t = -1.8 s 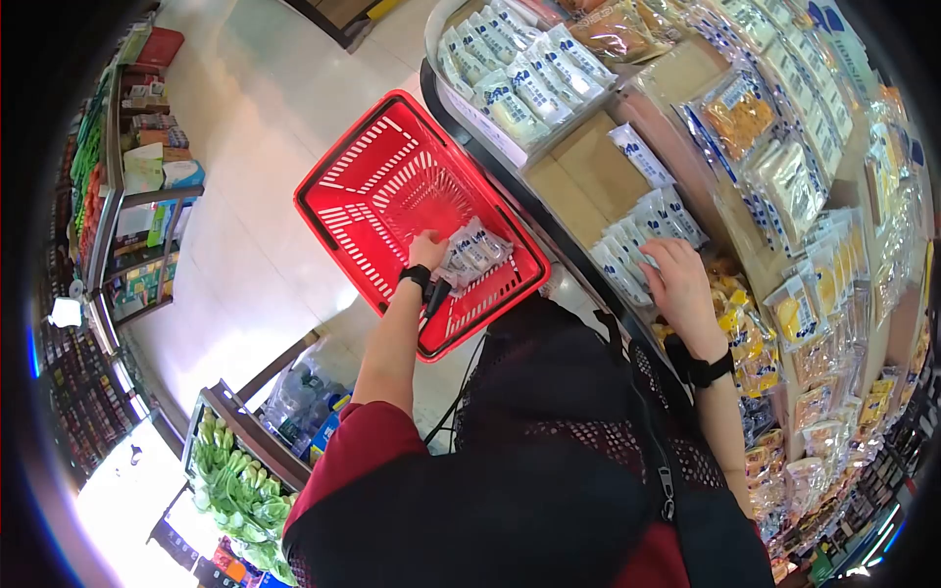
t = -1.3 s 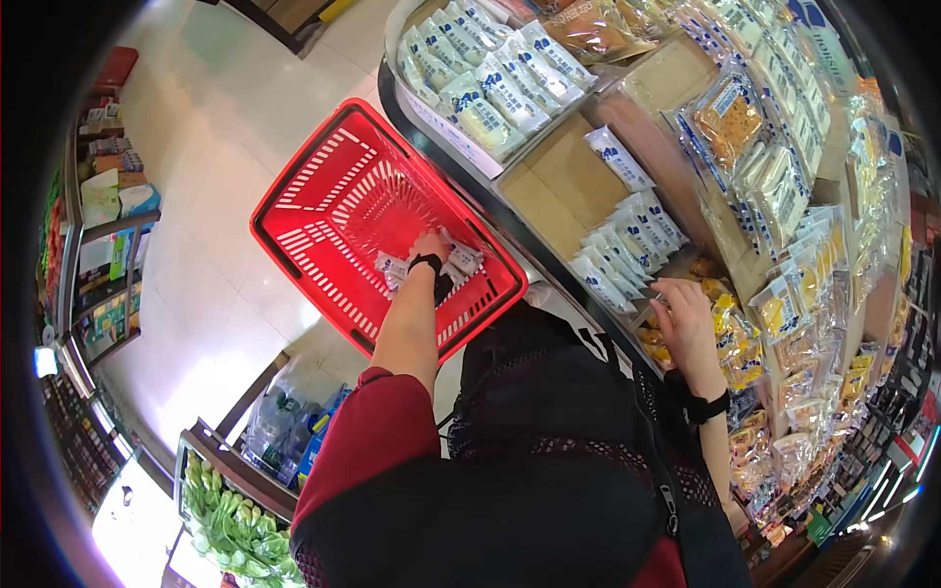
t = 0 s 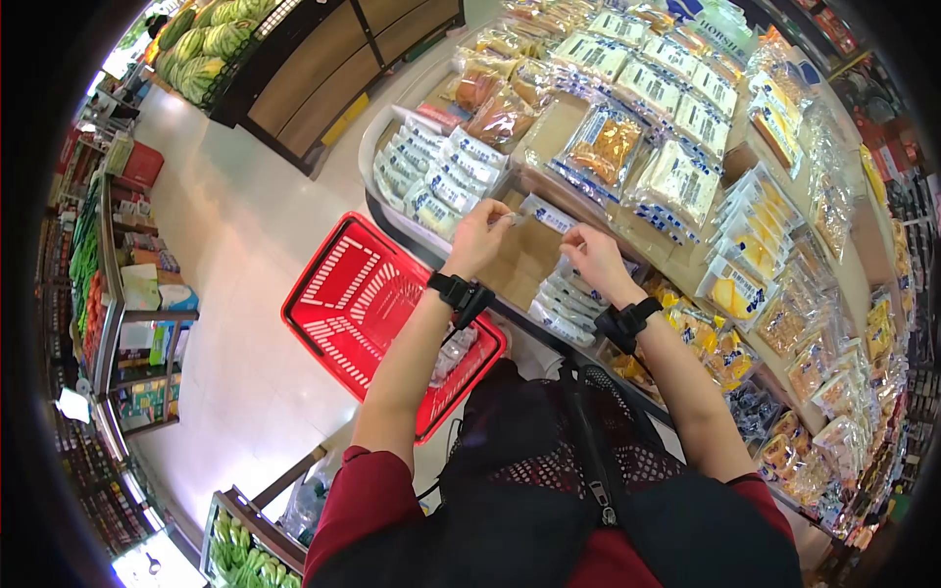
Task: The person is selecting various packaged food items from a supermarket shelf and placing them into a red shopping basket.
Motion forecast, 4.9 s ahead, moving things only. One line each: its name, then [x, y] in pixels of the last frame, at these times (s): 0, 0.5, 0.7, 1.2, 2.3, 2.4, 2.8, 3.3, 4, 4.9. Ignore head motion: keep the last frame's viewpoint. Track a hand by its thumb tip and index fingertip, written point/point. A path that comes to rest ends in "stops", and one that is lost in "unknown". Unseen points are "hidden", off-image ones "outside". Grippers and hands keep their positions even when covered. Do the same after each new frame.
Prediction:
white and blue snack packet: [538, 228] [502, 231] [460, 215] [538, 233] [530, 234] [530, 234] [530, 234] [530, 234] [530, 234] [529, 217]
white and blue snack packet: hidden hidden hidden hidden hidden hidden [413, 334] [509, 255] [522, 239] [522, 240]
left hand: [506, 219]/[502, 212] [485, 201]/[487, 201] [429, 196]/[430, 193] [514, 221]/[509, 199] [443, 351]/[435, 336] [444, 354]/[437, 342] [397, 343]/[393, 338] [473, 239]/[473, 234] [496, 210]/[500, 197] [500, 208]/[505, 195]
right hand: [563, 252]/[565, 242] [522, 250]/[525, 240] [482, 220]/[485, 220] [568, 242]/[577, 236] [602, 342]/[606, 332] [599, 342]/[602, 332] [556, 333]/[557, 316] [539, 280]/[541, 274] [541, 247]/[552, 236] [549, 236]/[557, 229]

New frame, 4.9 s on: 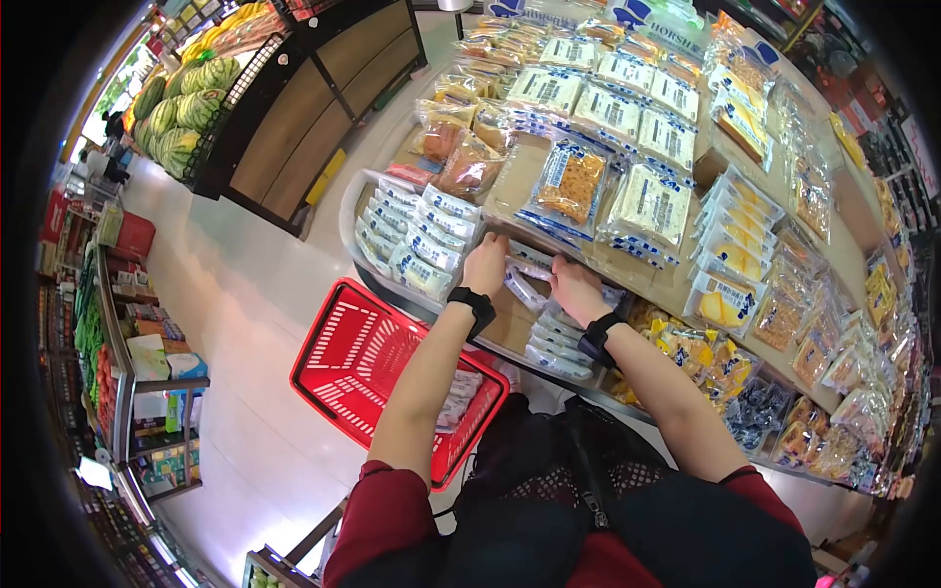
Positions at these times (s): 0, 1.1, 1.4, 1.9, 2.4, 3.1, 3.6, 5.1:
white and blue snack packet: hidden hidden hidden hidden hidden [514, 360] [521, 295] [530, 300]
left hand: [499, 262]/[502, 249] [516, 279]/[511, 250] [464, 326]/[461, 318] [456, 395]/[443, 384] [456, 398]/[451, 399] [479, 362]/[478, 359] [499, 278]/[495, 277] [474, 390]/[458, 377]
right hand: [550, 281]/[557, 273] [563, 290]/[563, 283] [575, 337]/[584, 330] [601, 369]/[605, 364] [612, 368]/[615, 363] [541, 364]/[539, 351] [547, 303]/[552, 301] [640, 382]/[636, 366]

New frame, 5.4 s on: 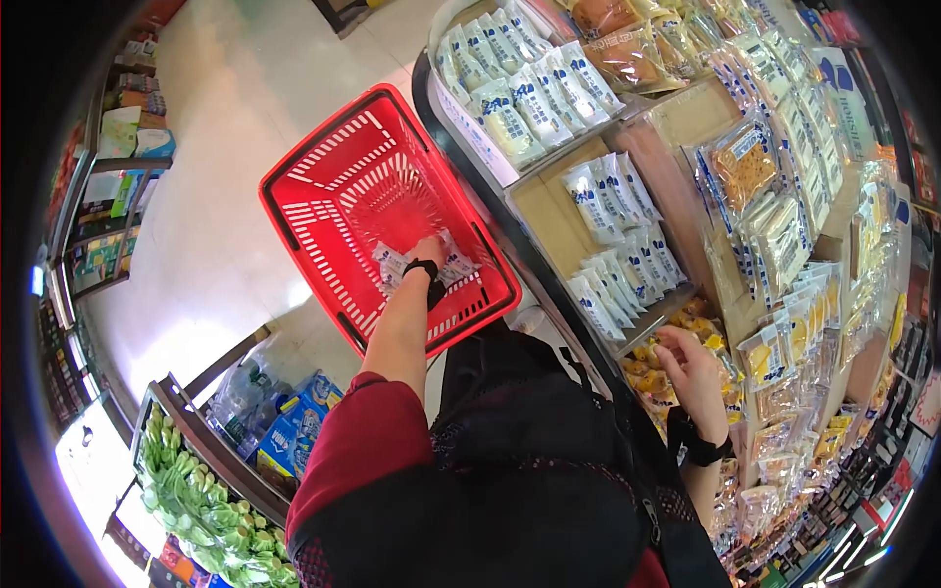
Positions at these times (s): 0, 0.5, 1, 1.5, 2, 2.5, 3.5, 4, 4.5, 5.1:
white and blue snack packet: hidden [449, 254] [592, 219] [589, 191] [598, 195] stops
white and blue snack packet: hidden hidden hidden hidden hidden hidden [401, 253] [564, 290] [619, 252] [576, 198]
left hand: [448, 249]/[439, 243] [411, 253]/[412, 252] [565, 183]/[559, 182] [564, 149]/[565, 145] [568, 153]/[567, 139] [395, 244]/[393, 236] [394, 244]/[389, 240] [541, 235]/[541, 227] [568, 264]/[570, 242] [552, 152]/[551, 152]
right hand: [661, 350]/[663, 332] [601, 313]/[601, 283] [620, 262]/[619, 253] [607, 215]/[608, 212] [621, 220]/[625, 216] [637, 305]/[640, 297] [632, 318]/[634, 304] [578, 283]/[582, 232] [654, 251]/[649, 235] [592, 225]/[600, 227]

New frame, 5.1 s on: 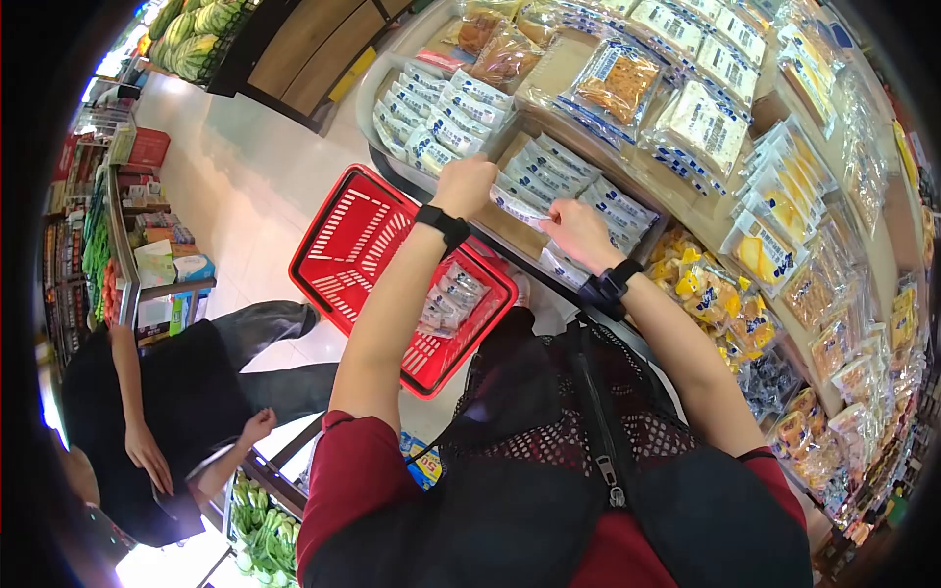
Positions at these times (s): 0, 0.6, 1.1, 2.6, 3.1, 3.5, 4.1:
white and blue snack packet: hidden hidden hidden [555, 225] [520, 219] [525, 220] [507, 220]
left hand: [486, 182]/[486, 182] [409, 227]/[406, 227] [445, 324]/[446, 312] [508, 223]/[511, 209] [491, 199]/[485, 191] [486, 192]/[486, 197] [404, 320]/[400, 315]
right hand: [541, 225]/[552, 224] [565, 245]/[573, 231] [587, 280]/[591, 270] [594, 217]/[573, 219] [551, 231]/[557, 228] [550, 230]/[559, 228] [547, 297]/[551, 282]

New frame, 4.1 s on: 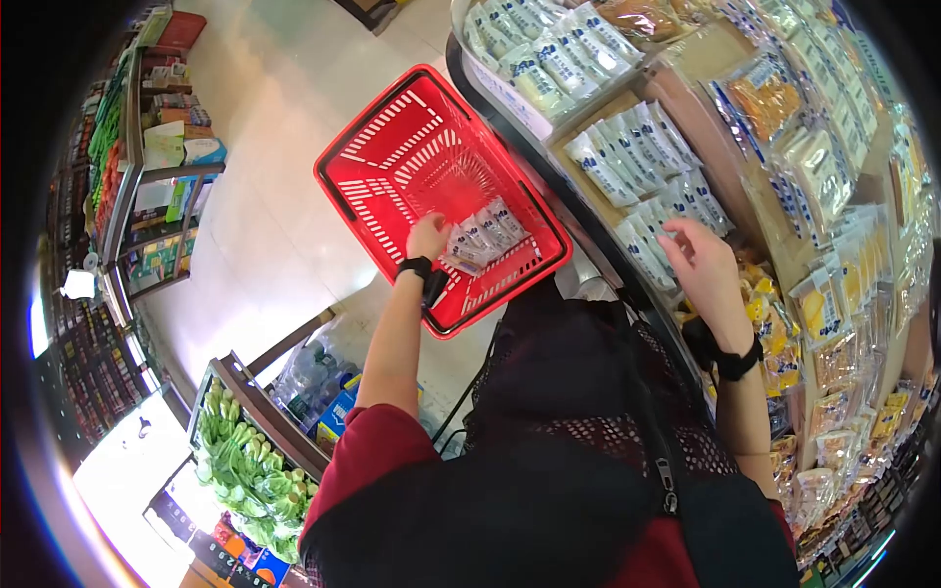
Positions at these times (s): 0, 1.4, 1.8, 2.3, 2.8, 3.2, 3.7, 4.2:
white and blue snack packet: hidden [470, 233] [484, 232] [651, 159] [683, 157] [627, 154] [637, 146] [637, 146]
left hand: [447, 225]/[442, 218] [479, 253]/[477, 251] [486, 217]/[486, 219] [640, 171]/[641, 171] [635, 138]/[627, 138] [601, 113]/[601, 108] [573, 110]/[575, 94] [483, 217]/[473, 201]
right hand: [663, 243]/[670, 229] [702, 247]/[705, 239] [688, 233]/[691, 221] [662, 195]/[668, 168] [717, 172]/[708, 171] [648, 185]/[651, 184] [670, 199]/[675, 191] [704, 256]/[705, 244]

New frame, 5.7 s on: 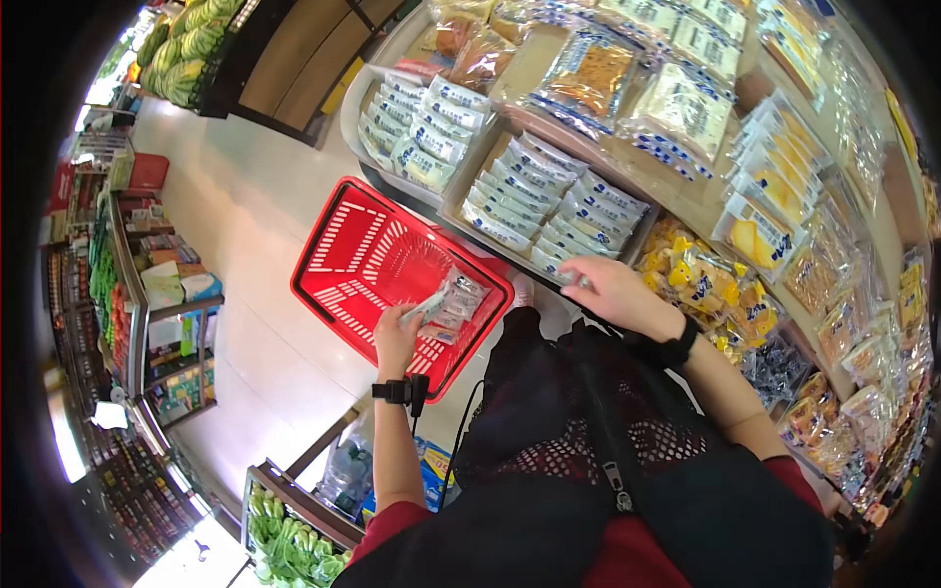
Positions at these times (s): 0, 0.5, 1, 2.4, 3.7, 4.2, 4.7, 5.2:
white and blue snack packet: [428, 306] [579, 202] [611, 177] [610, 195] stops
white and blue snack packet: hidden hidden hidden hidden [475, 258] [600, 206] [601, 199] [594, 230]
left hand: [417, 319]/[410, 309] [559, 204]/[559, 189] [593, 158]/[594, 154] [452, 293]/[441, 288] [420, 245]/[423, 240] [563, 181]/[560, 178] [573, 184]/[572, 176] [413, 275]/[408, 275]
right hand: [568, 293]/[566, 269] [602, 219]/[606, 200] [622, 207]/[627, 191] [591, 283]/[589, 268] [554, 274]/[556, 231] [623, 221]/[633, 215] [628, 213]/[630, 211] [608, 281]/[610, 263]

